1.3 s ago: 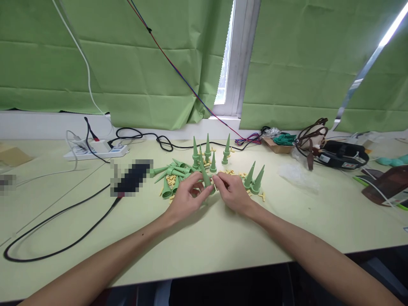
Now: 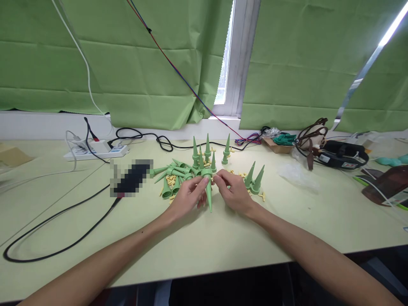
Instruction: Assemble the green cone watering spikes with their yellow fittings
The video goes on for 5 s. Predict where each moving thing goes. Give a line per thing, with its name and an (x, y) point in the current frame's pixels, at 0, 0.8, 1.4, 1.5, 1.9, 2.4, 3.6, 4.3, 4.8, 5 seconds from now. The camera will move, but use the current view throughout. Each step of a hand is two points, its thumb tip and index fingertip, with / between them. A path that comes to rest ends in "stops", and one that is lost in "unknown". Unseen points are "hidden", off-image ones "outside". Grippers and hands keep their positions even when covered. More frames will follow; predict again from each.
left hand: (209, 179)/(209, 192) (210, 188)/(212, 184) (209, 185)/(207, 179) (208, 181)/(207, 181) (209, 176)/(213, 192) (212, 182)/(208, 189) (208, 178)/(209, 193) (211, 189)/(209, 181) (207, 174)/(210, 193) (209, 176)/(211, 191)
right hand: (215, 177)/(216, 188) (217, 175)/(224, 190) (218, 174)/(223, 189) (218, 174)/(223, 188) (216, 176)/(221, 190) (215, 177)/(224, 189) (217, 173)/(221, 185) (216, 174)/(222, 191) (216, 174)/(219, 187) (214, 175)/(219, 189)

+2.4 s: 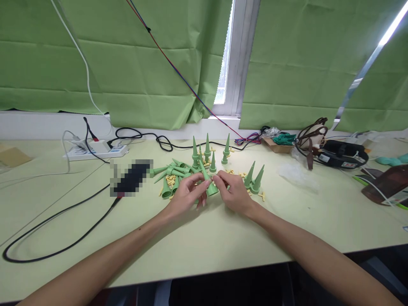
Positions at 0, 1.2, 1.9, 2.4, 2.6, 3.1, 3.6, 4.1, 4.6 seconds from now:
left hand: (212, 182)/(207, 189) (208, 178)/(209, 193) (210, 189)/(209, 181) (207, 174)/(209, 193) (209, 176)/(211, 191) (211, 182)/(210, 186) (212, 187)/(212, 183) (207, 178)/(205, 190) (211, 182)/(204, 192)

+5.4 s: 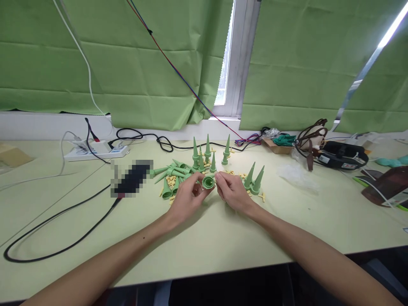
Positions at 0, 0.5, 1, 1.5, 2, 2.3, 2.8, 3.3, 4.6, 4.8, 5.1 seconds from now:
green cone watering spike: (208, 182) (205, 182) (207, 180) (209, 183) (212, 176) (211, 186) (210, 182) (213, 178) (212, 186) (215, 192) (214, 185)
left hand: (213, 187)/(206, 188) (204, 172)/(209, 191) (212, 184)/(210, 187) (213, 188)/(213, 185) (207, 177)/(207, 190) (209, 178)/(210, 192) (214, 190)/(210, 185) (210, 181)/(209, 190) (210, 191)/(218, 185) (207, 191)/(219, 186) (208, 187)/(210, 175)

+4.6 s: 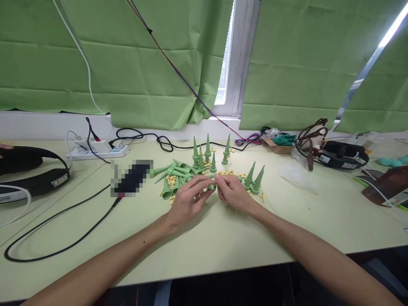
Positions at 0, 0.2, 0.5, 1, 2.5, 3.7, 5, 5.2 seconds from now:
yellow valve fitting: hidden hidden hidden hidden hidden (214, 179) (209, 193) (209, 193)
left hand: (210, 191)/(217, 185) (207, 191)/(219, 186) (208, 187)/(210, 175) (212, 183)/(206, 193) (209, 179)/(209, 189) (209, 185)/(212, 182) (208, 178)/(213, 185) (208, 179)/(214, 187)
right hand: (214, 175)/(225, 195) (214, 175)/(226, 197) (216, 171)/(222, 190) (216, 172)/(219, 187) (214, 176)/(220, 190) (214, 175)/(222, 193) (206, 193)/(213, 199) (206, 193)/(212, 199)

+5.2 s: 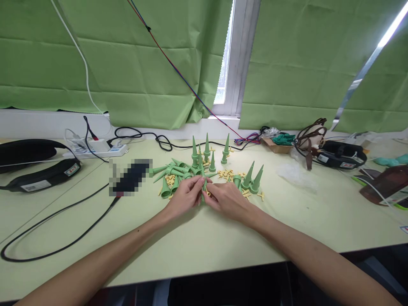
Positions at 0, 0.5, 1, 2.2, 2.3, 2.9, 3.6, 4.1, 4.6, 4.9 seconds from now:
green cone watering spike: (204, 184) (204, 184) (204, 185) (204, 184) (204, 184) (203, 185) (204, 184) (202, 188) (201, 194) (202, 195)
left hand: (207, 179)/(212, 186) (206, 176)/(211, 186) (208, 178)/(206, 190) (205, 176)/(206, 189) (204, 176)/(205, 190) (206, 177)/(204, 192) (206, 177)/(205, 190) (205, 175)/(201, 184) (208, 182)/(206, 172) (208, 184)/(208, 187)
right hand: (205, 193)/(211, 198) (204, 191)/(211, 199) (203, 191)/(209, 198) (202, 190)/(208, 195) (203, 190)/(207, 194) (201, 194)/(207, 196) (200, 192)/(208, 197) (210, 176)/(218, 187) (224, 171)/(222, 173) (225, 172)/(220, 175)

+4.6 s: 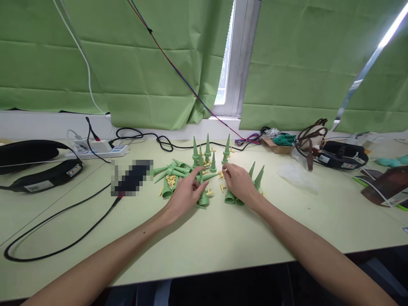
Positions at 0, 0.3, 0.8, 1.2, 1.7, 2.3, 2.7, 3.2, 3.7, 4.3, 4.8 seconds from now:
green cone watering spike: (203, 195) (203, 196) (204, 195) (205, 195) (205, 195) (205, 195) (204, 194) (204, 194) (205, 194) (208, 191) (206, 187)
small yellow fitting: hidden (221, 174) (221, 174) (221, 174) (219, 174) (211, 175) (208, 177) (208, 178) (212, 176) (213, 178) (214, 174)
left hand: (209, 182)/(207, 173) (209, 184)/(209, 187) (206, 182)/(205, 185) (207, 183)/(206, 187) (207, 184)/(206, 189) (207, 180)/(207, 180) (205, 178)/(206, 185) (205, 177)/(203, 186) (208, 181)/(205, 187) (213, 194)/(209, 196) (211, 187)/(211, 181)
right hand: (225, 171)/(223, 173) (226, 172)/(221, 175) (226, 175)/(217, 175) (227, 176)/(219, 177) (224, 179)/(218, 177) (215, 177)/(210, 176) (211, 180)/(206, 178) (211, 180)/(206, 180) (216, 175)/(213, 177) stops

